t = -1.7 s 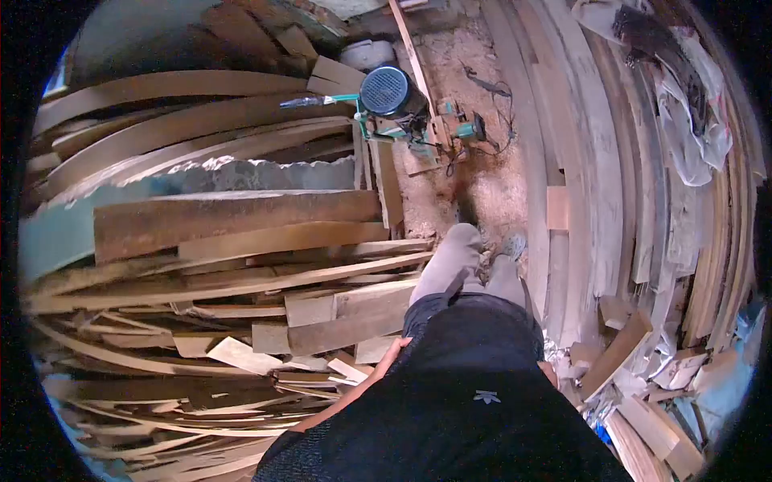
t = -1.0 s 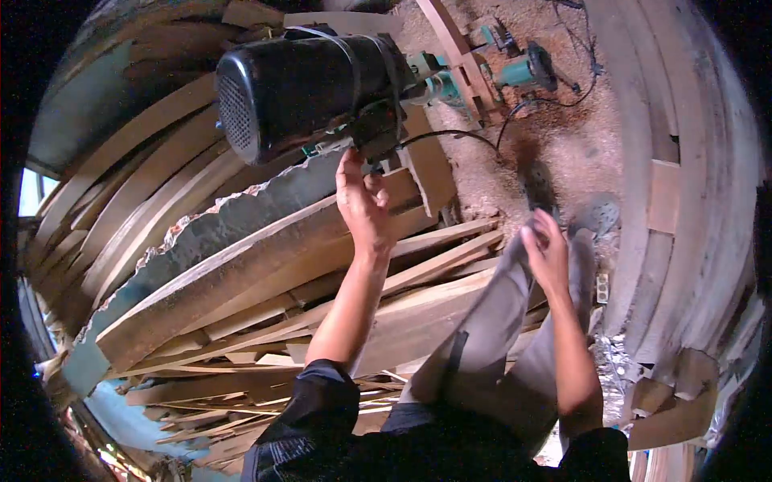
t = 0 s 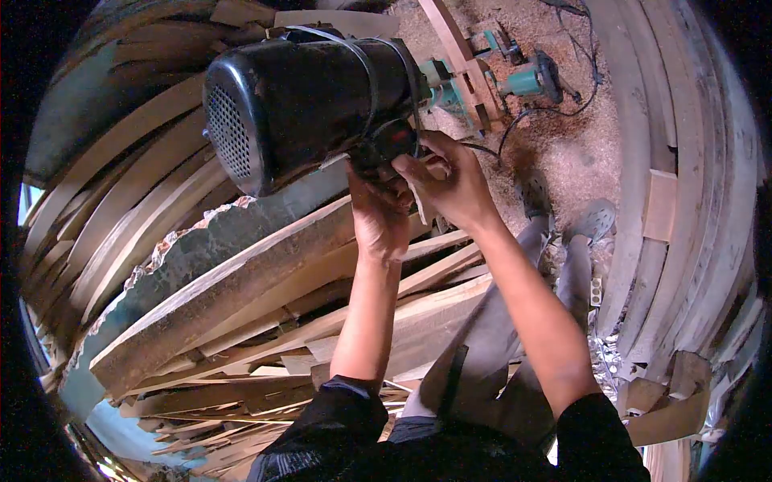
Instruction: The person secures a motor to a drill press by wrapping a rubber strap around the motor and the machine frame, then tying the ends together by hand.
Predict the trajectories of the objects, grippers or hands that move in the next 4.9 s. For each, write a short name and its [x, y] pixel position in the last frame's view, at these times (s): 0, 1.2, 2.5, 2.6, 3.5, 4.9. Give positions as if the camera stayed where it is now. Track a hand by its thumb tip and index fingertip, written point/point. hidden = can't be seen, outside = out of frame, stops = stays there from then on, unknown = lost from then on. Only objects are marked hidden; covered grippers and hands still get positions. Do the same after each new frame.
small flat wood piece: [420, 200] hidden [407, 206] [405, 206] [417, 207] [504, 146]
left hand: [348, 164]/[373, 144] [350, 168]/[371, 140] [367, 194]/[340, 177] [369, 195]/[343, 177] [316, 205]/[359, 151] [342, 174]/[365, 140]
right hand: [396, 167]/[408, 151] [425, 163]/[417, 147] [412, 166]/[407, 156] [415, 167]/[410, 155] [420, 157]/[415, 149] [525, 123]/[516, 110]

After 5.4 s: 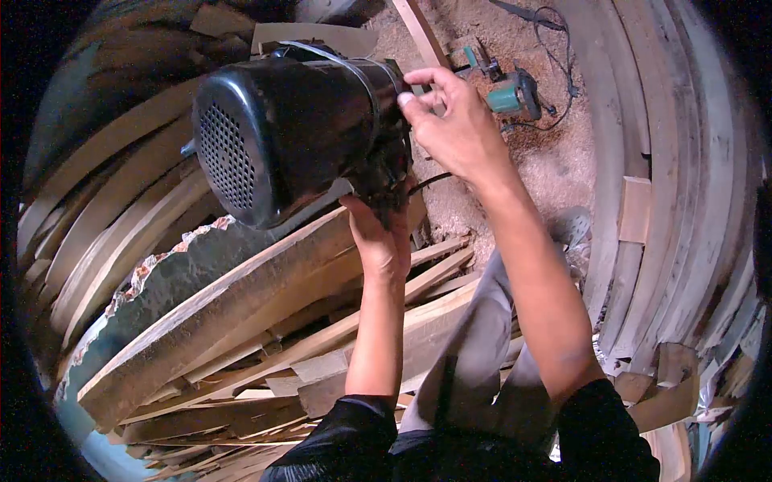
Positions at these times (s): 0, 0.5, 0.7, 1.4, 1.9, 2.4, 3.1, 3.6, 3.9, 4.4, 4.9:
grey rubber strap: [397, 82] [392, 93] [381, 71] [341, 80] [396, 96] [406, 106] [401, 129] [412, 140] [414, 150] [415, 161] [424, 147]
small flat wood piece: [471, 146] [438, 116] [435, 83] [395, 49] [442, 146] [438, 197] [430, 242] [433, 246] [431, 246] [425, 248] hidden
black switch box with cable: [386, 172] [385, 174] [387, 169] hidden hidden hidden hidden hidden hidden [371, 191] [371, 191]
left hand: [341, 199]/[369, 157] [341, 190]/[372, 159] [342, 183]/[367, 156] [356, 215]/[374, 183] [362, 171]/[385, 156] [362, 184]/[375, 162] [361, 187]/[377, 166] [369, 182]/[380, 165] [341, 211]/[371, 177] [400, 201]/[409, 203] [374, 226]/[385, 213]
right hand: [403, 98]/[409, 79] [389, 110]/[394, 97] [385, 74]/[392, 72] [355, 61]/[358, 62] [398, 160]/[396, 152] [420, 146]/[409, 160] [402, 176]/[391, 167] [404, 179]/[403, 165] [401, 179]/[404, 166] [398, 179]/[396, 161] [422, 188]/[422, 183]

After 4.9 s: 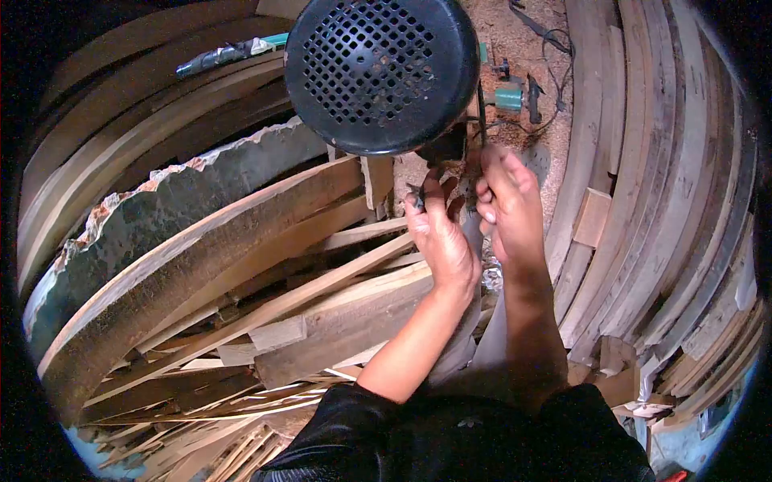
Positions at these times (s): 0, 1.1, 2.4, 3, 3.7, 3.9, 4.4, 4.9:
grey rubber strap: [482, 124] [429, 203] [291, 200] [263, 301] [388, 195] [401, 162] [394, 163] [426, 208]
black switch box with cable: [444, 146] [436, 144] [434, 132] [431, 130] [448, 121] [436, 130] [431, 143] [431, 143]
left hand: [430, 183]/[435, 173] [441, 194]/[439, 195] [269, 185]/[274, 174] [241, 331]/[243, 323] [397, 191]/[393, 202] [408, 146]/[402, 153] [413, 134]/[403, 131] [394, 144]/[404, 134]
right hand: [483, 158]/[476, 154] [451, 149]/[448, 138] [472, 122]/[446, 122] [472, 116]/[440, 130] [496, 117]/[466, 125] [470, 120]/[460, 132] [473, 135]/[468, 130] [434, 202]/[436, 178]

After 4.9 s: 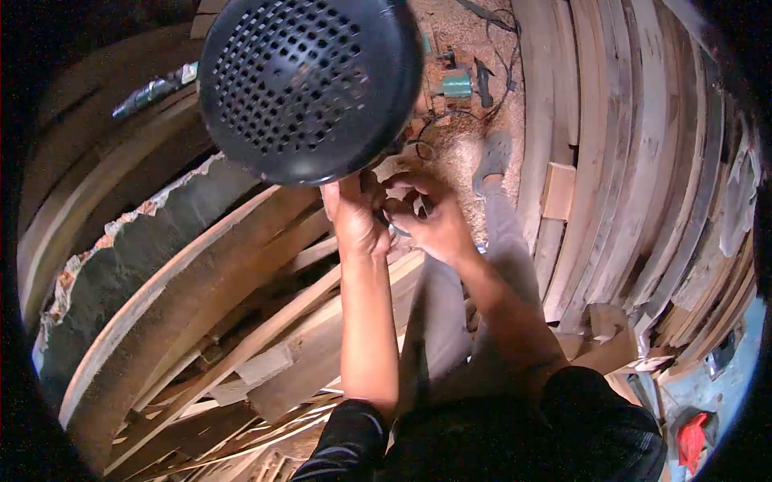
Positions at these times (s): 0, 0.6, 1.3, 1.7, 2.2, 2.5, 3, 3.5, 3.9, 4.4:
grey rubber strap: [386, 219] [409, 208] [506, 12] outside [468, 35] [477, 77] [435, 116] [373, 159] [375, 159] [379, 165]
small flat wood piece: hidden hidden hidden [478, 12] [508, 62] [491, 91] [465, 137] [446, 126] stops
black switch box with cable: [384, 147] [372, 151] [359, 184] [342, 178] [380, 121] [373, 125] [388, 142] [380, 130] stops
left hand: [340, 157]/[350, 143] [340, 157]/[346, 142] [315, 211]/[317, 177] [317, 202]/[307, 166] [337, 162]/[346, 100] [333, 160]/[352, 104] [338, 165]/[364, 109] [342, 158]/[347, 112] [330, 210]/[329, 169] [420, 268]/[396, 218]
right hand: [393, 211]/[391, 185] [429, 221]/[429, 220] [513, 22]/[507, 21] [449, 4]/[443, 5] [472, 48]/[460, 44] [473, 94]/[462, 87] [419, 147]/[423, 127] [400, 134]/[405, 118] [396, 128]/[403, 113] [394, 130]/[403, 117]

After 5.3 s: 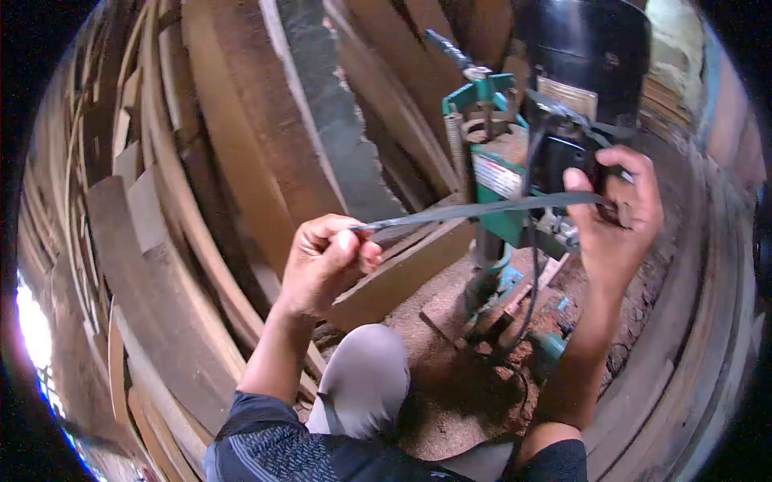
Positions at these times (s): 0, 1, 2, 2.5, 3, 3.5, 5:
grey rubber strap: [489, 208] [561, 192] [535, 231] [534, 213] [687, 284] [593, 251] [563, 183]
small flat wood piece: [624, 214] [626, 209] [632, 206] [631, 204] hidden hidden [640, 239]
left hand: [342, 232]/[361, 231] [525, 216]/[514, 158] [522, 201]/[532, 202] [561, 208]/[523, 126] [566, 208]/[520, 120] [563, 210]/[510, 114] [516, 175]/[544, 159]
right hand: [568, 179]/[597, 158] [570, 177]/[597, 154] [573, 173]/[597, 154] [574, 175]/[598, 153] [739, 295]/[729, 265] [620, 257]/[623, 255] [592, 202]/[587, 183]

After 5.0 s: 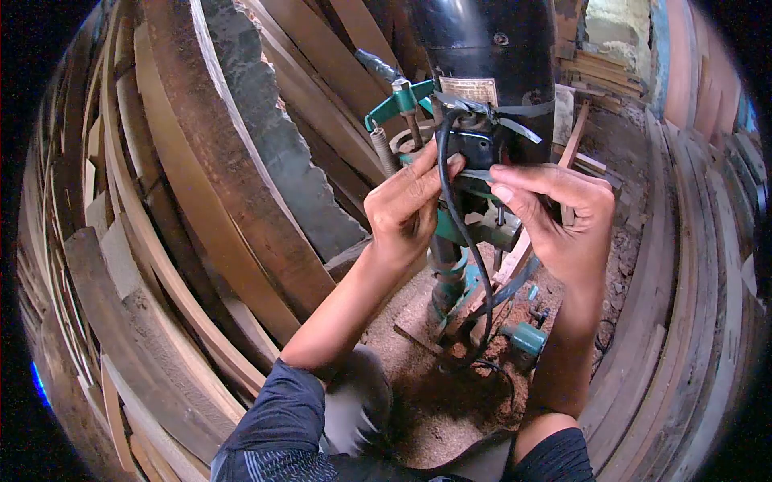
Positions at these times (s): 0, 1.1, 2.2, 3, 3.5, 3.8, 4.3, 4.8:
grey rubber strap: [478, 175] [496, 168] [537, 157] [536, 147] [536, 142] [519, 163] [511, 164] [512, 163]
left hand: [437, 177]/[457, 156] [413, 141]/[420, 130] [394, 112]/[393, 109] [399, 109]/[395, 93] [427, 97]/[434, 93] [429, 104]/[430, 104] [435, 118]/[445, 109] [439, 119]/[443, 113]
right hand: [507, 187]/[498, 170] [575, 149]/[575, 141] [580, 135]/[582, 124] [567, 139]/[568, 131] [542, 142]/[540, 138] [534, 139]/[532, 136] [532, 139]/[528, 136] [529, 138]/[525, 135]

